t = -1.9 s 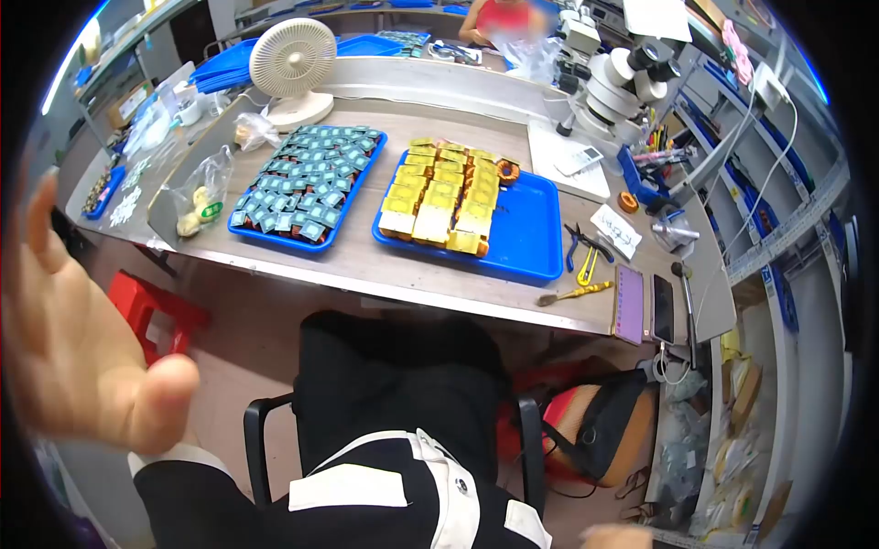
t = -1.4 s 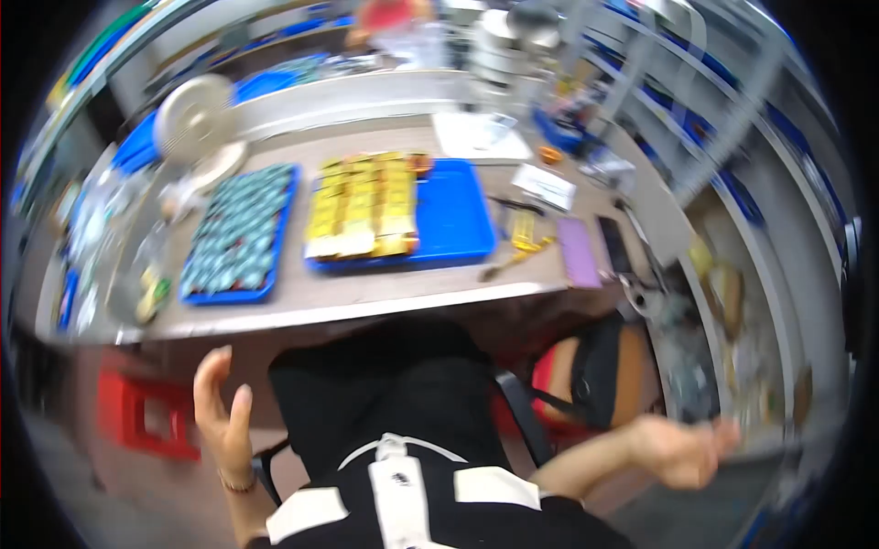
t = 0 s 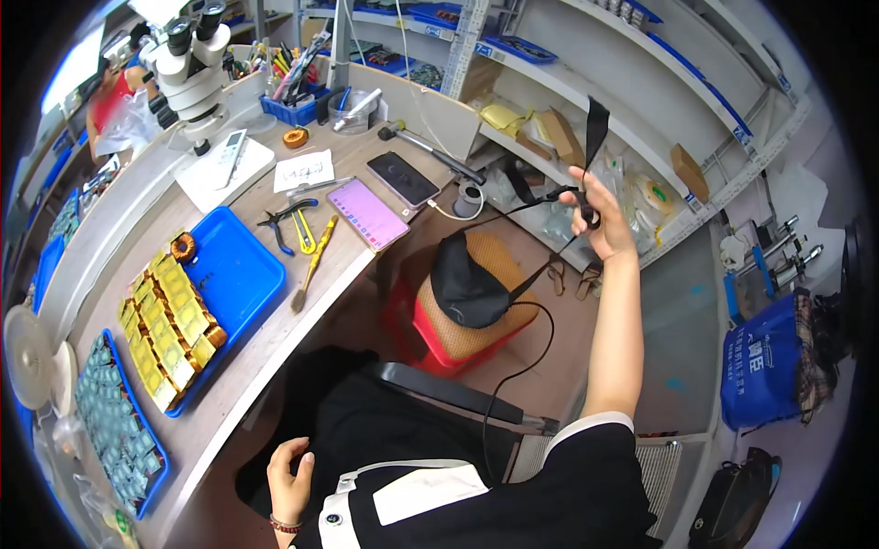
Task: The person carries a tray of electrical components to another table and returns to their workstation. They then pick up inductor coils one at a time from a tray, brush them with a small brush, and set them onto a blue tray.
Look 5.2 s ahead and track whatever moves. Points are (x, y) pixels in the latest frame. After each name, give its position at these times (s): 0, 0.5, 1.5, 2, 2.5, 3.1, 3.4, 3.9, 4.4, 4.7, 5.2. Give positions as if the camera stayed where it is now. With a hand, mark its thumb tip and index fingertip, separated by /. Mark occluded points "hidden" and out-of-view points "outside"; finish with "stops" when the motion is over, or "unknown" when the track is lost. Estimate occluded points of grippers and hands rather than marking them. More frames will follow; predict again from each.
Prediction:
blue tray of yellow-based coils: (203, 309) (203, 309) (203, 309) (203, 309) (203, 309) (203, 309) (199, 311) (211, 305) (152, 333) (103, 404) (95, 518)
black shoulder bag: (467, 284) (549, 306) (170, 369) hidden hidden hidden hidden hidden hidden hidden hidden
left hand: (309, 459)/(304, 444) (263, 468)/(256, 450) outside/(322, 539) unknown

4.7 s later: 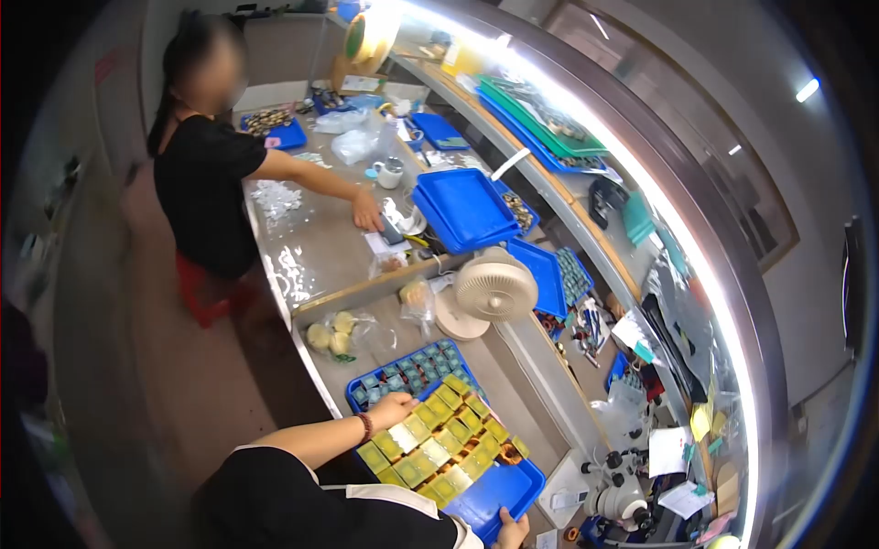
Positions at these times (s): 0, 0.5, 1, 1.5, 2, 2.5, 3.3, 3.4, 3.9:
blue tray of yellow-based coils: (453, 460) (373, 419) (183, 324) (104, 232) (114, 167) (158, 109) (247, 57) (259, 54) (311, 41)
left hand: (419, 402)/(409, 414) (291, 383)/(294, 401) (133, 325)/(141, 332) (70, 263)/(76, 264) (84, 190)/(88, 191) (131, 118)/(133, 118) (232, 54)/(235, 56) (244, 51)/(246, 53) (301, 38)/(302, 40)
right hand: (504, 510)/(508, 505) (460, 424)/(462, 416) (235, 303)/(238, 294) (134, 197)/(134, 194) (133, 142)/(134, 141) (174, 97)/(177, 97) (257, 54)/(260, 55) (269, 50)/(272, 51) (320, 40)/(323, 41)

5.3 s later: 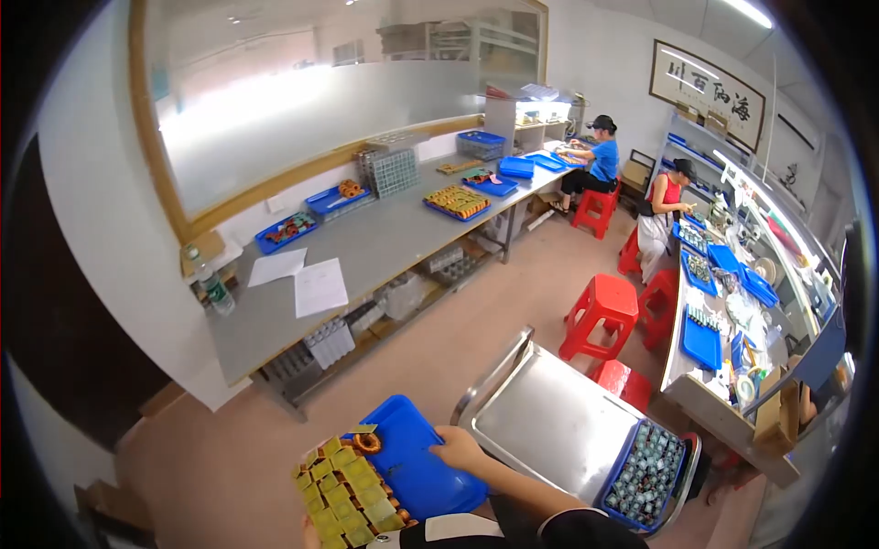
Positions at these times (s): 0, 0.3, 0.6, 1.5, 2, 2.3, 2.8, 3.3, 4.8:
blue tray of yellow-based coils: (387, 474) (358, 378) (381, 332) (433, 235) (425, 230) (431, 230) (426, 222) stops
left hand: (315, 504)/(324, 498) (295, 390)/(305, 391) (321, 333)/(333, 337) (393, 245)/(397, 248) (389, 235)/(391, 240) (399, 226)/(399, 230) (403, 214)/(400, 218) (377, 228)/(378, 235) (419, 243)/(420, 250)
right hand: (431, 447)/(429, 435) (398, 361)/(404, 355) (417, 321)/(425, 322) (458, 219)/(461, 220) (451, 222)/(453, 225) (457, 232)/(459, 234) (443, 231)/(446, 235) (437, 229)/(436, 236) (453, 231)/(458, 239)

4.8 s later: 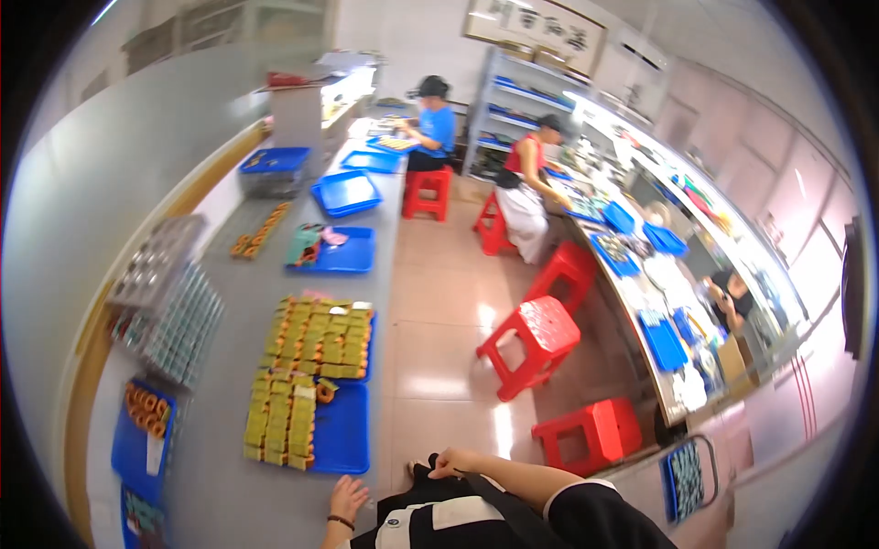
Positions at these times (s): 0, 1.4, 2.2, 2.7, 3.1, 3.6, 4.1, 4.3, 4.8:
left hand: (346, 480)/(346, 476) (522, 470)/(535, 467) (600, 520)/(596, 519) (622, 546)/(618, 544) outside (647, 547)/(642, 548) (746, 483)/(743, 482) (714, 491)/(709, 492) (740, 431)/(738, 431)
right hand: (430, 475)/(441, 476) (536, 542)/outside outside outside outside outside (757, 502)/(753, 508) (768, 478)/(765, 485) (770, 439)/(768, 443)

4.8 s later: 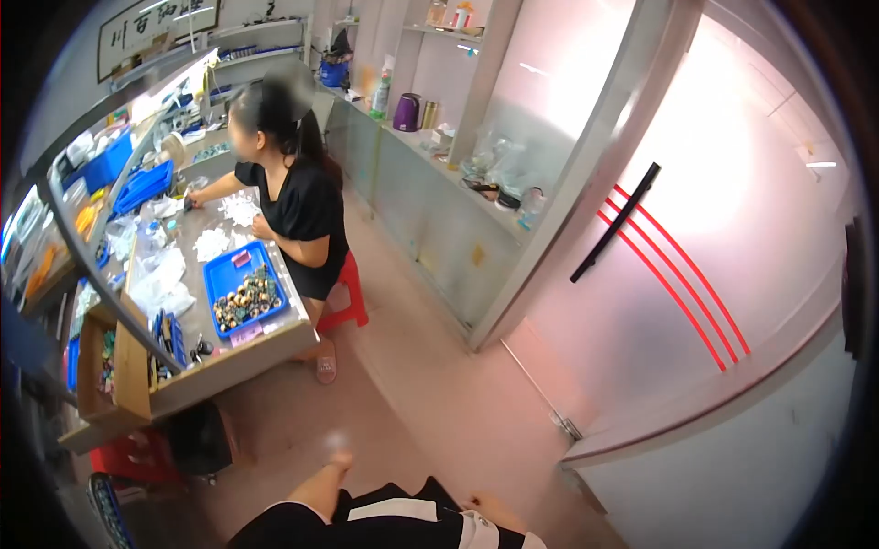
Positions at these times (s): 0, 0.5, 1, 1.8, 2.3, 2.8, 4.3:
empty blue tray: hidden hidden hidden (234, 156) (234, 156) (234, 156) (136, 218)
left hand: (351, 462)/(350, 459) (414, 332)/(405, 347) (395, 250)/(391, 260) (359, 175)/(358, 181) (319, 152)/(319, 156) (272, 150)/(272, 152) (154, 180)/(157, 182)
right hand: (461, 503)/(468, 504) (493, 361)/(501, 366) (455, 240)/(465, 249) (388, 155)/(396, 160) (348, 138)/(356, 140) (303, 125)/(310, 126) (257, 128)/(263, 130)

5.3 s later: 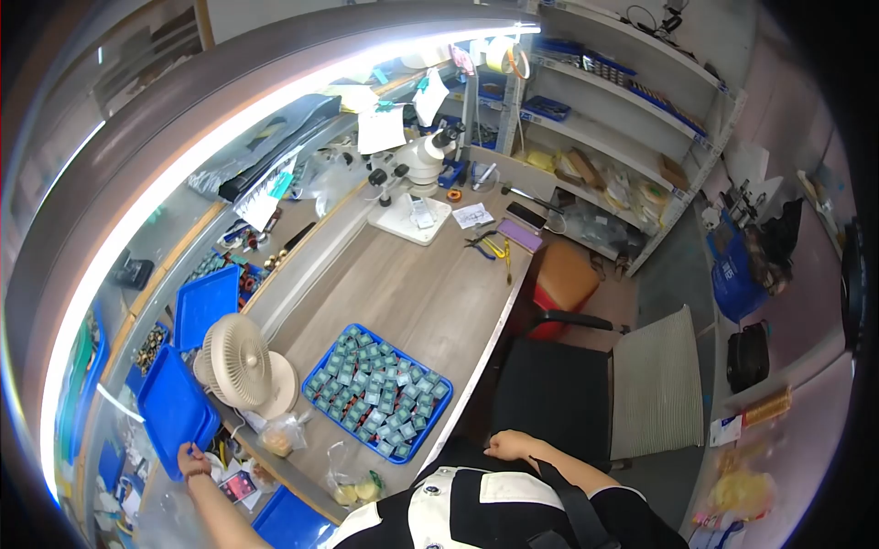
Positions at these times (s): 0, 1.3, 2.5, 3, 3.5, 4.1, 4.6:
black shoulder bag: hidden hidden (609, 296) (599, 266) (576, 263) (572, 271) (569, 270)
empty blue tray: (176, 409) outside hidden hidden hidden hidden hidden
left hand: (180, 440)/(184, 443) outside unknown
right hand: (484, 454)/(494, 453) (515, 328)/(518, 329) (690, 181)/(686, 188) (630, 192)/(630, 200) (578, 200)/(583, 206) (543, 296)/(546, 303) (543, 290)/(542, 288)

